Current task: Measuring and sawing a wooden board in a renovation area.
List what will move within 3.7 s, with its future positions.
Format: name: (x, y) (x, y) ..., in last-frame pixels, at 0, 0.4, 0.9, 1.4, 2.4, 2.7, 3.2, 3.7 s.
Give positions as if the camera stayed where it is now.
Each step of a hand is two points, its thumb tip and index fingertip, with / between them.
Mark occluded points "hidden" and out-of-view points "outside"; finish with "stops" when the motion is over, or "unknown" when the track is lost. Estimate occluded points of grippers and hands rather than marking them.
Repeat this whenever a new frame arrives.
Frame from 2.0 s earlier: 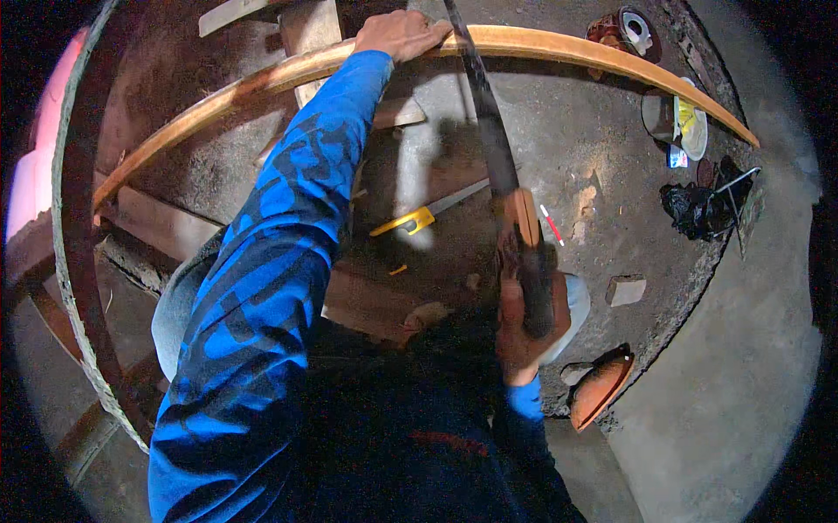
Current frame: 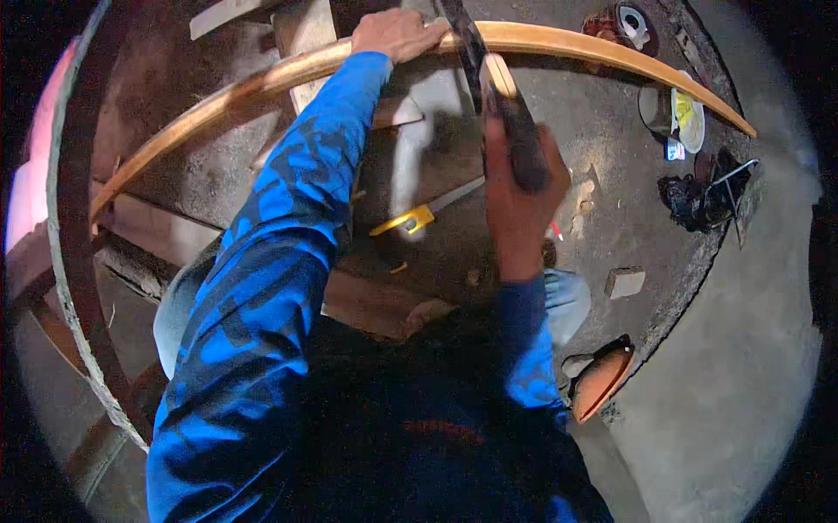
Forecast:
hand saw with wooden handle: (487, 72) (495, 66) (511, 170) (513, 178) (510, 170) (472, 21) (489, 16) (470, 14)
long wooden board: (530, 39) (535, 43) (510, 35) (519, 41) (514, 36) (530, 38) (547, 44) (546, 39)
left hand: (448, 27)/(410, 33) (446, 58)/(422, 33) (420, 58)/(411, 31) (427, 59)/(415, 35) (421, 58)/(412, 38) (429, 62)/(418, 39) stops
right hand: (501, 165)/(515, 179) (506, 118)/(520, 143) (522, 282)/(548, 266) (527, 290)/(542, 275) (523, 271)/(532, 268) (476, 91)/(492, 107) (495, 80)/(501, 92) (469, 77)/(485, 84)

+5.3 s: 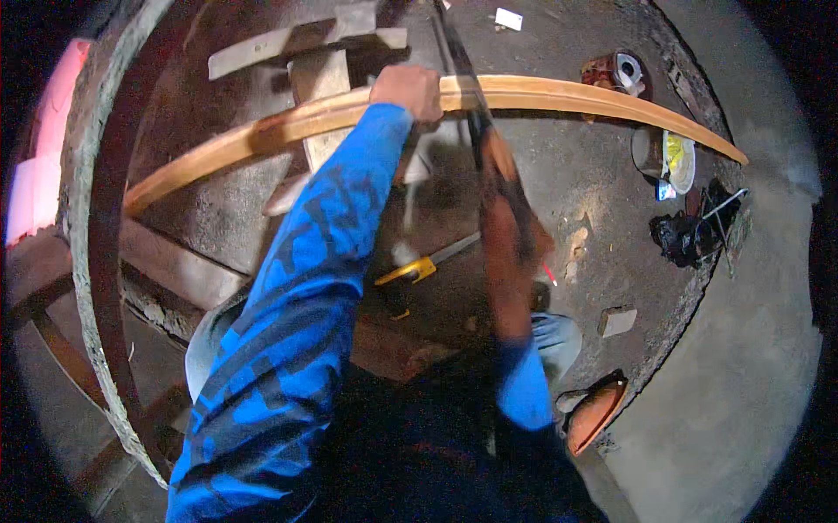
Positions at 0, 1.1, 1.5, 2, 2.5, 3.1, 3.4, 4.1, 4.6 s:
hand saw with wooden handle: (482, 131) (485, 126) (504, 218) (505, 242) (502, 239) (505, 234) (459, 106) (506, 228) (495, 207)
long wooden board: (524, 93) (529, 89) (514, 86) (509, 89) (505, 86) (510, 86) (506, 86) stops
right hand: (494, 207)/(493, 210) (495, 201)/(495, 201) (513, 309)/(515, 298) (518, 333)/(516, 329) (522, 341)/(522, 332) (531, 371)/(524, 351) (494, 181)/(493, 186) (533, 333)/(519, 332) (546, 304)/(522, 289)

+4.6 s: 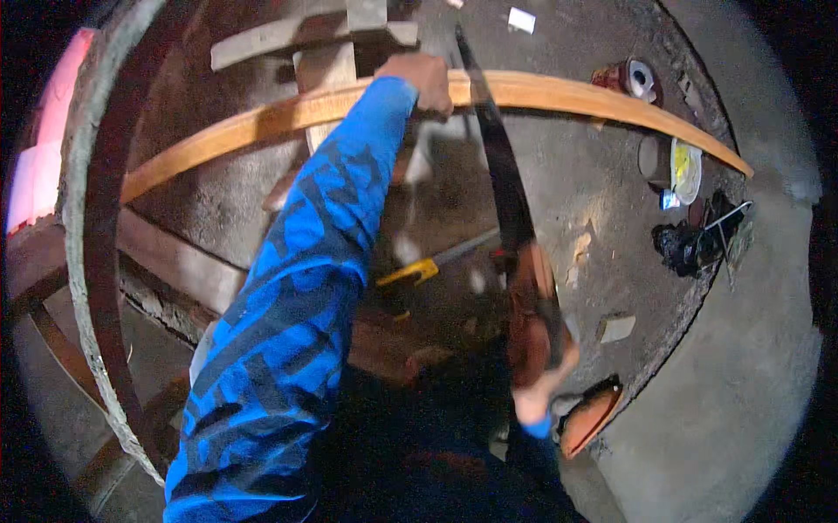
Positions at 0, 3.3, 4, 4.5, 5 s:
hand saw with wooden handle: (512, 216) (516, 243) (505, 108) (514, 168) (522, 228)
long wooden board: (524, 89) (524, 91) (541, 92) (534, 95) (533, 99)
right hand: (556, 318)/(533, 299) (542, 333)/(526, 331) (496, 131)/(493, 139) (519, 242)/(514, 242) (552, 330)/(550, 306)

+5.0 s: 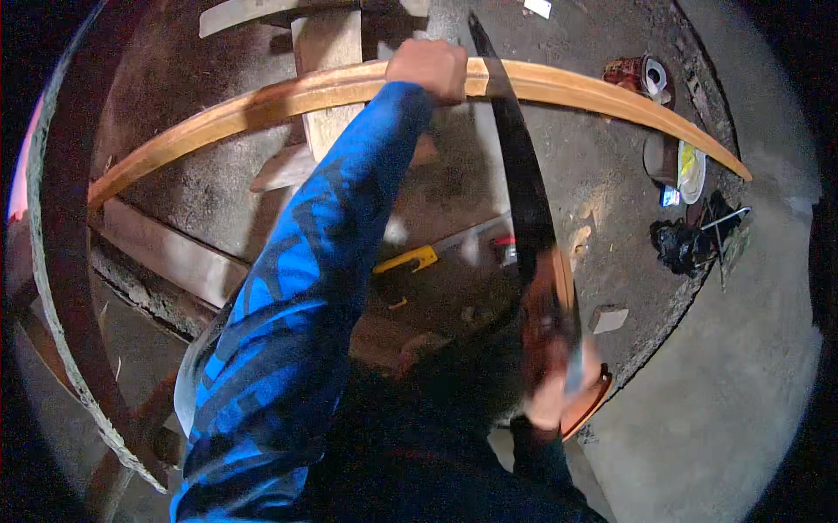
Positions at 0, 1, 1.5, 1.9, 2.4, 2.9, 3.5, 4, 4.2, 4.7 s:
hand saw with wooden handle: (530, 222) (523, 254) (516, 220) (494, 109) (502, 62) (506, 55) (510, 192) (508, 202) (525, 246) (518, 250)
long wooden board: (540, 82) (531, 76) (538, 78) (533, 79) (555, 83) (560, 81) (540, 103) (539, 92) stops
left hand: (455, 86)/(448, 65) (442, 83)/(441, 63) (441, 89)/(434, 67) (440, 92)/(429, 68) (454, 88)/(446, 65) (455, 85)/(449, 62) (450, 93)/(444, 83) (444, 104)/(437, 81) (448, 101)/(440, 79) (448, 92)/(442, 70)
right hand: (560, 332)/(556, 303) (537, 393)/(536, 365) (522, 319)/(528, 303) (498, 189)/(504, 180) (514, 106)/(505, 127) (512, 105)/(510, 124) (527, 296)/(525, 290) (521, 308)/(514, 301) (539, 375)/(534, 354) (520, 364)/(524, 357)

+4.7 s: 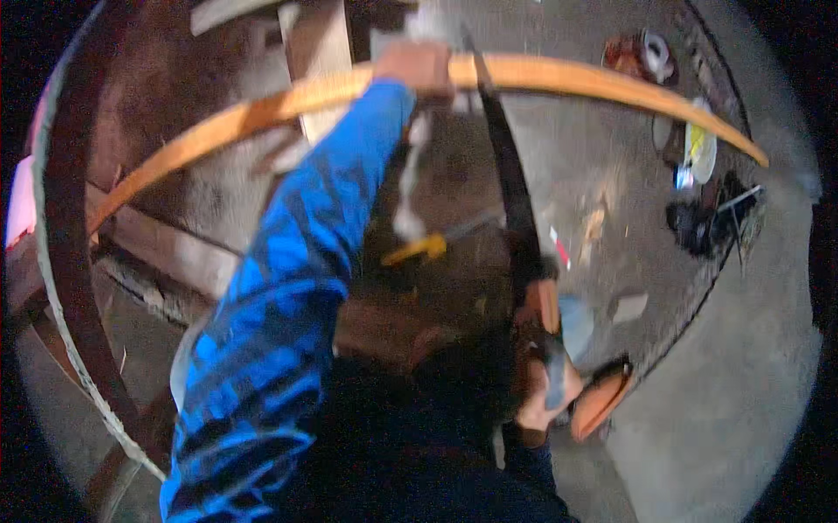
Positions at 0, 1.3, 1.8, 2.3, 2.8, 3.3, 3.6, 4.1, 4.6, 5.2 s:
hand saw with wooden handle: (522, 235) (498, 217) (499, 230) (505, 268) (481, 238) (486, 204) (476, 158) (485, 210) (486, 247) (622, 265)
long wooden board: (534, 73) (523, 102) (544, 94) (535, 93) (533, 77) (540, 71) (541, 74) (532, 63) (539, 65) (573, 100)
left hand: (441, 81)/(434, 59) (443, 112)/(435, 96) (442, 125)/(433, 103) (432, 104)/(428, 90) (426, 95)/(419, 66) (431, 87)/(425, 58) (429, 88)/(422, 60) (422, 88)/(416, 61) (426, 86)/(419, 54) (420, 93)/(424, 55)
right hand: (529, 356)/(533, 349) (526, 328)/(525, 327) (507, 309)/(510, 298) (519, 384)/(523, 362) (489, 339)/(495, 328) (470, 299)/(483, 284) (463, 253)/(476, 246) (480, 298)/(485, 281) (477, 337)/(483, 326) (574, 438)/(596, 415)

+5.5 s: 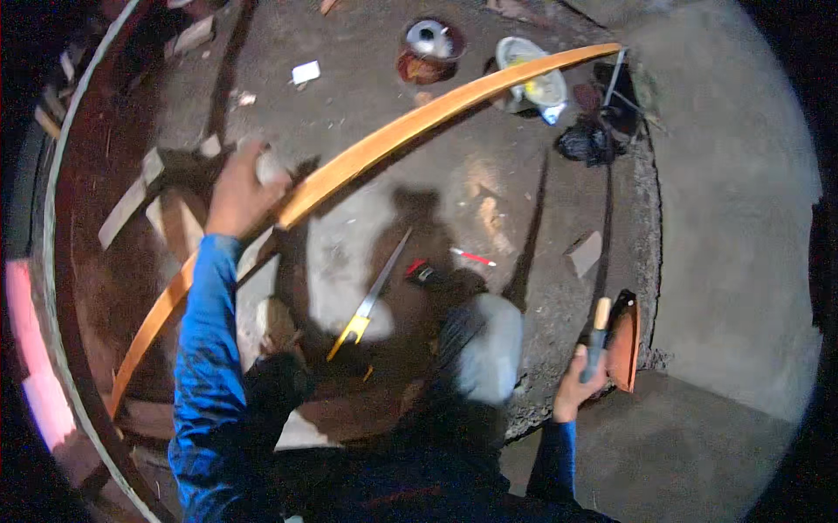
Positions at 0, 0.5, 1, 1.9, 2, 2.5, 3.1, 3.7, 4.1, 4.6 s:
hand saw with wooden handle: (605, 255) (545, 316) (539, 311) (543, 319) stops
long wooden board: (419, 122) (456, 112) (476, 127) (473, 166) (478, 167) (478, 134) (555, 5) (686, 76) (660, 41) (710, 85)
left hand: (283, 181)/(261, 143) (362, 224)/(336, 196) (411, 254)/(410, 278) (366, 315)/(382, 322) (366, 324)/(379, 328) unknown
right hand: (580, 349)/(583, 350) (500, 359)/(510, 354) (499, 340)/(503, 331) (483, 433)/(498, 419) (471, 442)/(487, 426) outside outside unknown

